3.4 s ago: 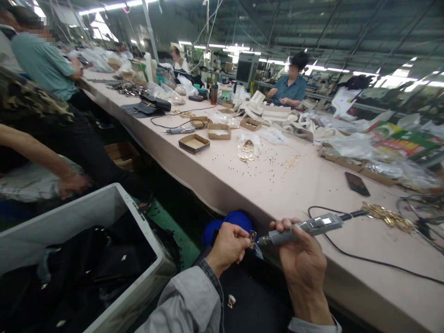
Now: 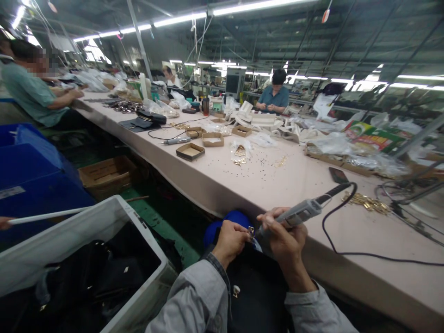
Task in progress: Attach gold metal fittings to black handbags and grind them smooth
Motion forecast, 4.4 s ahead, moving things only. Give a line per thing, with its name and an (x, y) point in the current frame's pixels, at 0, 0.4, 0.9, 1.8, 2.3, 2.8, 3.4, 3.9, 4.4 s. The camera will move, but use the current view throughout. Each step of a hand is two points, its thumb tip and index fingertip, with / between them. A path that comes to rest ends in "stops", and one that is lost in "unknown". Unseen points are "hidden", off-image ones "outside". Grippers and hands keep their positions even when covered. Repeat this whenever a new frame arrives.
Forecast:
gray corded rotary tool: (297, 214) (331, 204) (313, 203) (322, 209) stops
gold metal fitting: (251, 233) (250, 233) (246, 233) (256, 242) (280, 295) (289, 299) (305, 299) (311, 306) (320, 320)
left hand: (250, 239)/(249, 241) (253, 237)/(249, 236) (248, 234)/(249, 238) (256, 248)/(255, 243) (281, 313)/(278, 300) (297, 315)/(290, 298) (307, 303)/(291, 283) (304, 317)/(311, 317) outside

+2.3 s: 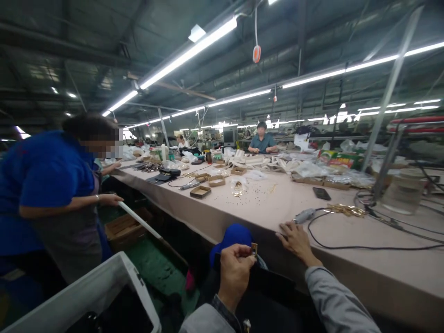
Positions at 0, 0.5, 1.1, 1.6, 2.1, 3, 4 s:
gold metal fitting: (254, 250) (258, 251) (269, 251) (272, 254) (272, 254) (269, 254) (267, 253)
left hand: (254, 257)/(254, 254) (262, 255)/(261, 252) (271, 254)/(265, 250) (270, 262)/(274, 262) (269, 259)/(274, 269) (265, 260)/(272, 264) (263, 258)/(272, 261)
right hand: (279, 232)/(280, 225) (280, 233)/(279, 226) (273, 251)/(267, 245) (275, 255)/(272, 249) (277, 259)/(271, 249) (271, 256)/(265, 249) (271, 251)/(264, 248)

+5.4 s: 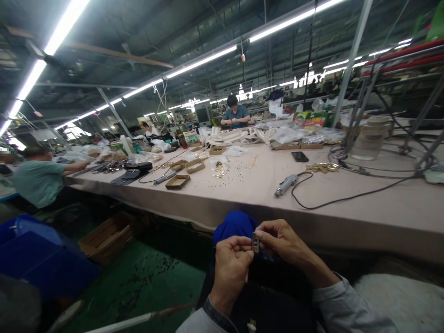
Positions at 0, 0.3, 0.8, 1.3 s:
gold metal fitting: (255, 243) (254, 243) (251, 239) (246, 233)
left hand: (255, 252)/(253, 244) (257, 250)/(256, 245) (254, 239)/(255, 245) (251, 237)/(250, 238)
right hand: (254, 233)/(256, 243) (252, 235)/(255, 242) (251, 231)/(252, 239) (249, 228)/(248, 227)

